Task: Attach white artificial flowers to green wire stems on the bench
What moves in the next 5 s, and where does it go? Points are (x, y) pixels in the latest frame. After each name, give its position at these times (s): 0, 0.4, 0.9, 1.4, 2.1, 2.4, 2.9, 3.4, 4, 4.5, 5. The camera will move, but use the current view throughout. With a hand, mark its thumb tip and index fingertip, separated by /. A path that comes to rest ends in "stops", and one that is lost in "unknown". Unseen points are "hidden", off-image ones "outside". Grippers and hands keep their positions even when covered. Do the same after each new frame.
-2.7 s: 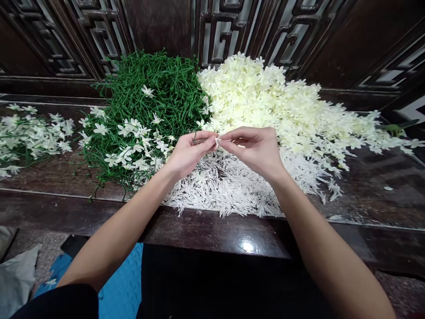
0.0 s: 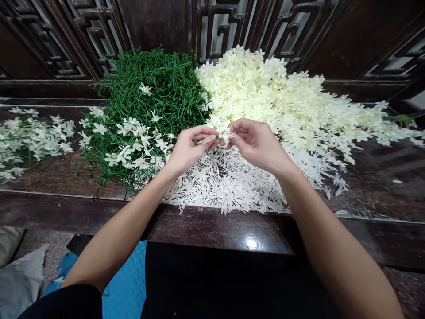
green branched wire stem: (211, 138) (212, 134) (207, 138) (205, 139) (205, 141) (210, 135) (220, 104) (218, 105) (216, 108) (219, 116) (216, 133)
white artificial flower: (225, 136) (222, 135) (222, 138) (220, 140) (220, 141) (225, 135) (241, 118) (237, 121) (233, 124) (236, 126) hidden
left hand: (218, 139)/(220, 138) (218, 139)/(218, 139) (219, 140)/(219, 142) (217, 143)/(219, 146) (219, 142)/(219, 146) (215, 138)/(215, 135) (180, 105)/(182, 105) (199, 157)/(200, 152) (189, 145)/(204, 138) (204, 127)/(206, 125) (208, 134)/(212, 127)
right hand: (223, 138)/(226, 138) (226, 138)/(224, 140) (228, 137)/(225, 143) (228, 141)/(226, 147) (222, 142)/(218, 148) (226, 138)/(224, 139) (239, 124)/(242, 125) (235, 125)/(236, 128) (233, 129)/(232, 129) (234, 131)/(231, 131) (248, 136)/(246, 137)

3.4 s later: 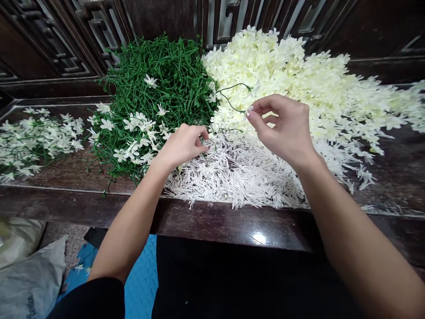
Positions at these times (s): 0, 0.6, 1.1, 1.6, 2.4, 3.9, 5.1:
green branched wire stem: (228, 94) (226, 97) (230, 106) (227, 125) (219, 128) (208, 127) (213, 129)
white artificial flower: hidden hidden hidden hidden (235, 135) (224, 136) (229, 136)
left hand: (208, 151)/(209, 146) (197, 139)/(212, 131) (213, 118)/(216, 116) (218, 126)/(222, 118) (233, 129)/(230, 134) (224, 132)/(224, 130) (228, 139)/(227, 135)
right hand: (247, 115)/(248, 119) (244, 119)/(243, 120) (246, 122)/(242, 122) (260, 127)/(258, 128) (236, 137)/(238, 131) (232, 162)/(236, 163) (232, 140)/(229, 143)

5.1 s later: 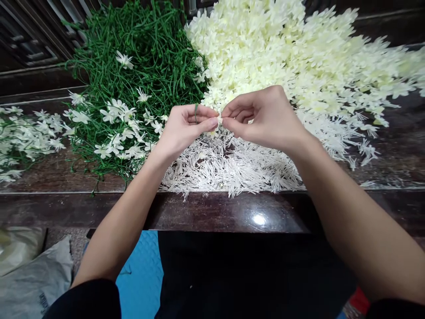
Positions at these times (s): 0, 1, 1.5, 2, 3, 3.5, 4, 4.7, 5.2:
green branched wire stem: (201, 113) (194, 117) (206, 114) (210, 114) (218, 116) (218, 116) (216, 117) (215, 117) (216, 112)
white artificial flower: (220, 120) (220, 114) (230, 107) (229, 109) (230, 109) (226, 112) (222, 112) (221, 114) (222, 107)
left hand: (219, 123)/(218, 119) (218, 120)/(217, 112) (216, 113)/(205, 105) (223, 120)/(217, 122) (214, 116)/(219, 129) (216, 117)/(220, 129) (216, 115)/(222, 125) (215, 115)/(220, 127) (219, 110)/(221, 123)
right hand: (223, 124)/(220, 127) (212, 126)/(214, 120) (221, 117)/(229, 118) (222, 117)/(228, 115) (223, 115)/(227, 117) (220, 119)/(223, 120) (215, 119)/(222, 118) (220, 118)/(218, 122) (223, 112)/(221, 117)

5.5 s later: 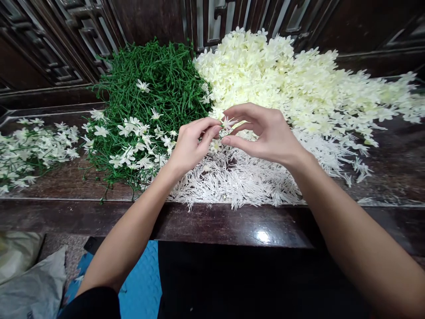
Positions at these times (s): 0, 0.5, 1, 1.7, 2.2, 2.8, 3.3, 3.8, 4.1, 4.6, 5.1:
green branched wire stem: (218, 128) (220, 132) (219, 136) (219, 131) (221, 127) (203, 123) (203, 128) stops
white artificial flower: (226, 125) (226, 129) (225, 133) (226, 127) (232, 125) (198, 105) (201, 112) (197, 121) stops
white artificial flower: hidden hidden hidden hidden hidden (216, 144) (219, 141) (223, 136) stops
left hand: (219, 128)/(224, 133) (221, 130)/(226, 135) (218, 133)/(223, 139) (221, 128)/(224, 135) (224, 128)/(227, 133) (203, 112)/(198, 119) (217, 136)/(198, 134) (228, 139)/(206, 135) (227, 135)/(198, 133) (229, 136)/(197, 133) (230, 138)/(199, 133)
right hand: (221, 144)/(218, 120) (226, 137)/(227, 135) (224, 138)/(226, 142) (223, 135)/(224, 128) (219, 145)/(213, 120) (220, 148)/(217, 151) (221, 144)/(219, 139) (220, 140)/(224, 132) (219, 140)/(227, 130) stops

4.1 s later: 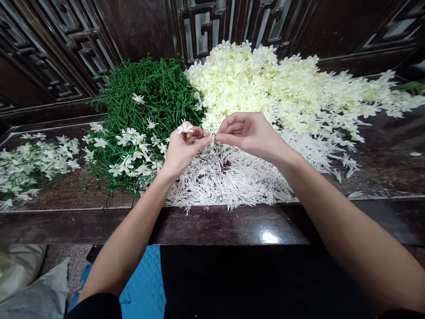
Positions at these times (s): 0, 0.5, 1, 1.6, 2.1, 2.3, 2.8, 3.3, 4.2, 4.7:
green branched wire stem: (195, 136) (195, 137) (196, 137) (201, 140) (207, 137) (205, 137) (200, 138) (198, 139) stops
white artificial flower: (185, 128) (186, 127) (187, 128) (193, 135) (195, 131) (198, 133) (195, 129) (194, 129) (191, 130) (190, 130)
left hand: (219, 140)/(192, 140) (220, 141)/(191, 139) (221, 142)/(192, 139) (223, 142)/(202, 144) (208, 140)/(197, 140) (212, 141)/(201, 140) (220, 139)/(198, 138) (211, 140)/(198, 132) (209, 138)/(211, 136) (209, 136)/(210, 137)
right hand: (211, 145)/(219, 135) (209, 148)/(217, 137) (210, 147)/(220, 138) (217, 142)/(224, 135) (234, 117)/(242, 114) (215, 140)/(216, 132) (212, 148)/(217, 136) (216, 162)/(218, 154) (224, 160)/(215, 155) (219, 153)/(213, 150)

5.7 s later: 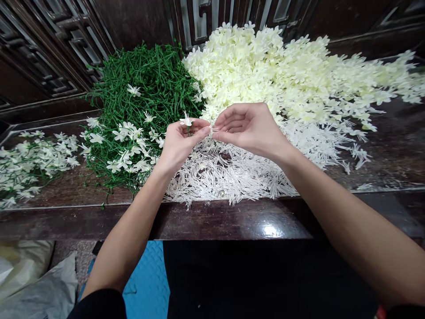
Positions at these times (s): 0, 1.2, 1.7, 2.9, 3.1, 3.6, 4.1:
green branched wire stem: (195, 129) (196, 131) (195, 129) (208, 130) (208, 130) (211, 132) (210, 134)
white artificial flower: (187, 121) (187, 122) (187, 120) (207, 120) (208, 122) (200, 136) (200, 143)
white artificial flower: (211, 129) (215, 129) (215, 129) (221, 129) (219, 130) stops
left hand: (212, 130)/(209, 128) (214, 131)/(210, 125) (212, 133)/(208, 126) (212, 133)/(210, 138) stops
right hand: (209, 140)/(215, 130) (207, 136)/(212, 138) (206, 138)/(215, 139) (211, 134)/(221, 133) (210, 136)/(218, 136) (211, 135)/(217, 137) (216, 138)/(218, 141)

